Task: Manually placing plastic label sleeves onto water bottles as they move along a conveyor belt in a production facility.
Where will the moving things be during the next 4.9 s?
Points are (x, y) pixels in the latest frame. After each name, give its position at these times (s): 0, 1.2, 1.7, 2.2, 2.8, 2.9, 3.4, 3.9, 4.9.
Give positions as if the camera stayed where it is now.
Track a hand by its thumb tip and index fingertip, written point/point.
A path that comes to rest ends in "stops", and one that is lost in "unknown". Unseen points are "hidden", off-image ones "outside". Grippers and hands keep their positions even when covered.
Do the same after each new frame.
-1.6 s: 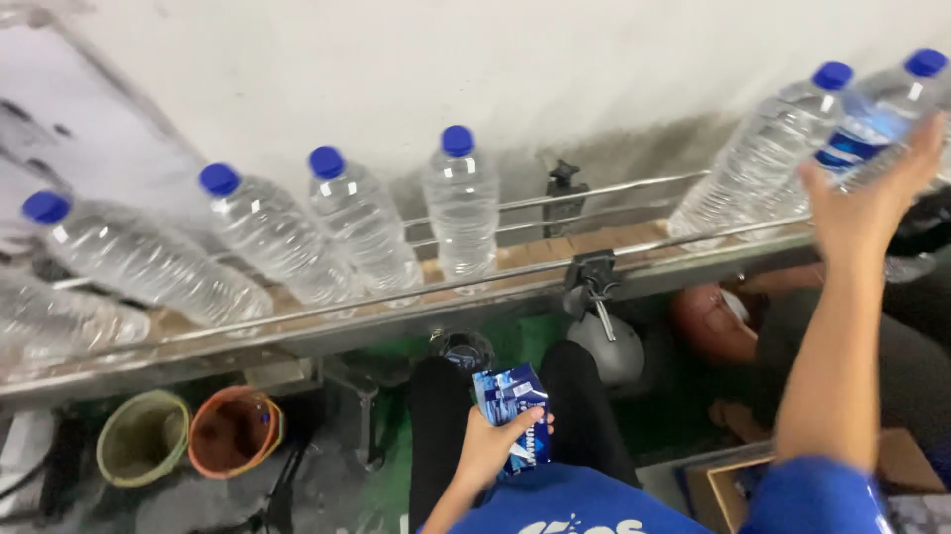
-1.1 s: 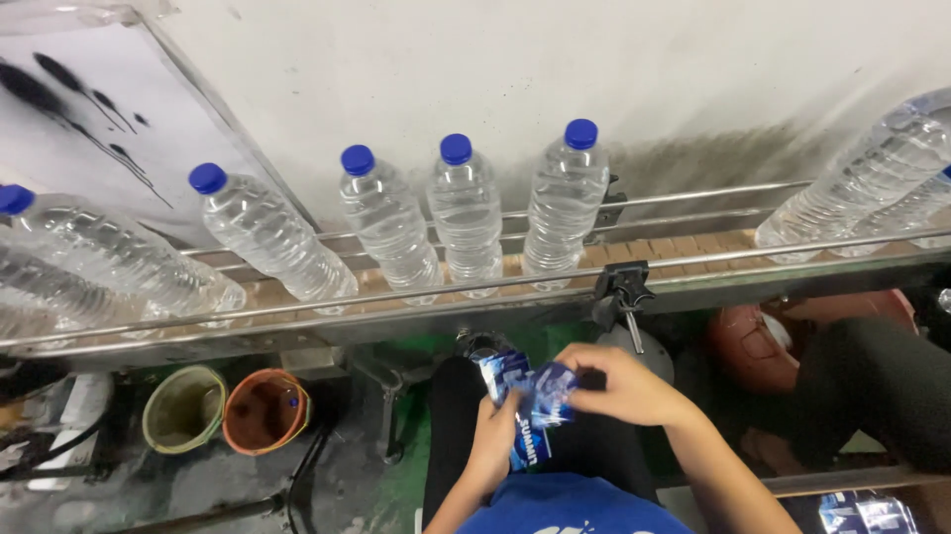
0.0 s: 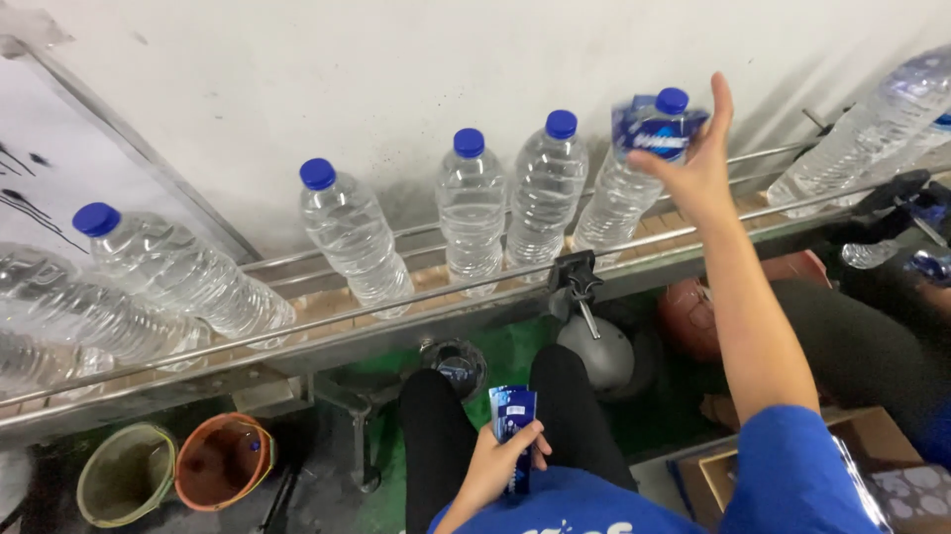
blue label sleeve: (657, 131) (849, 77) (849, 77) (849, 77) hidden hidden hidden hidden hidden
blue label sleeve: hidden (675, 127) (679, 142) (720, 149) (805, 125) (805, 125) (805, 125) (805, 125) hidden
blue label sleeve: hidden hidden hidden hidden (510, 385) (517, 381) (628, 117) (668, 140) (811, 115)
left hand: (539, 422)/(542, 434) (541, 416)/(528, 430) (533, 422)/(520, 434) (528, 426)/(533, 416) (513, 393)/(526, 390) (495, 383)/(514, 388) (515, 401)/(531, 426) (523, 419)/(529, 432) (497, 373)/(525, 383)
right hand: (629, 159)/(719, 75) (655, 147)/(661, 119) (641, 156)/(736, 93) (680, 179)/(776, 104) (514, 414)/(517, 385) (533, 385)/(532, 380) (630, 107)/(644, 87) (650, 159)/(738, 102) (536, 371)/(533, 361)

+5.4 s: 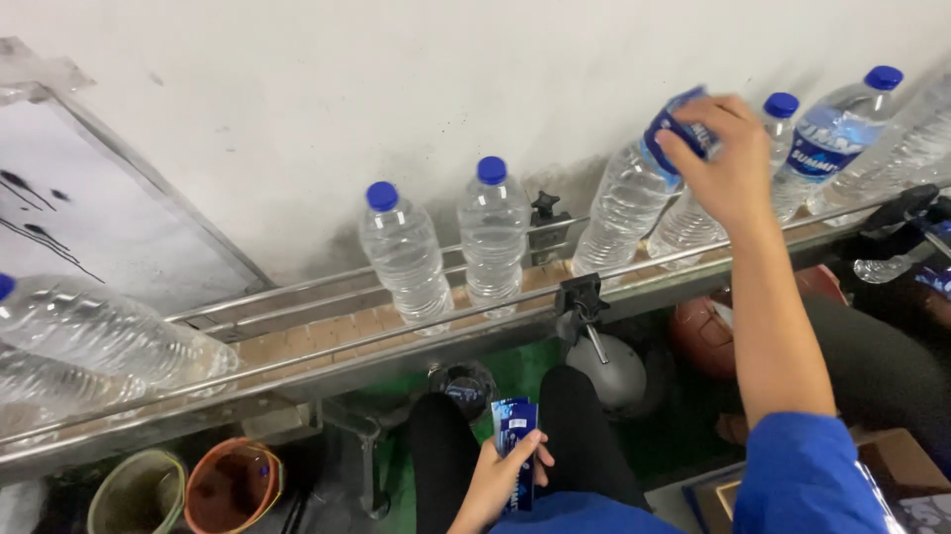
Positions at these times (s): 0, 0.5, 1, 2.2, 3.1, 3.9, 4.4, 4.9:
stack of blue label sleeves: (516, 445) (509, 446) (515, 445) (498, 437) (501, 441) (504, 430) (510, 446) (500, 449)
blue label sleeve: (681, 131) (722, 144) (762, 160) outside outside hidden hidden hidden
blue label sleeve: hidden hidden hidden (740, 133) (786, 164) (899, 138) stops
blue label sleeve: hidden hidden hidden hidden hidden (518, 398) (602, 153) (639, 165)
left hand: (537, 429)/(547, 441) (539, 440)/(541, 442) (538, 454)/(545, 438) (521, 418)/(521, 455) (516, 438)/(520, 427) (516, 399)/(530, 403) (520, 417)/(543, 435) (519, 425)/(530, 438)
right hand: (664, 133)/(671, 116) (687, 149)/(778, 80) (718, 176)/(836, 119) (708, 146)/(717, 124) (728, 175)/(836, 134) (529, 418)/(522, 395) (595, 190)/(600, 167) (619, 192)/(665, 141)

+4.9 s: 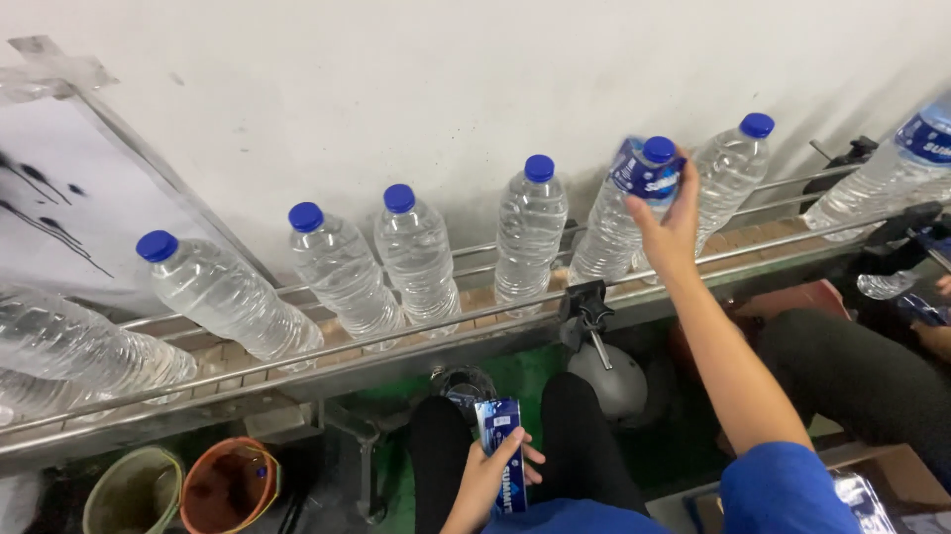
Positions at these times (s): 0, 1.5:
blue label sleeve: (648, 171) (797, 169)
left hand: (521, 426)/(532, 440) (511, 413)/(523, 416)
right hand: (628, 197)/(674, 149) (560, 428)/(558, 415)

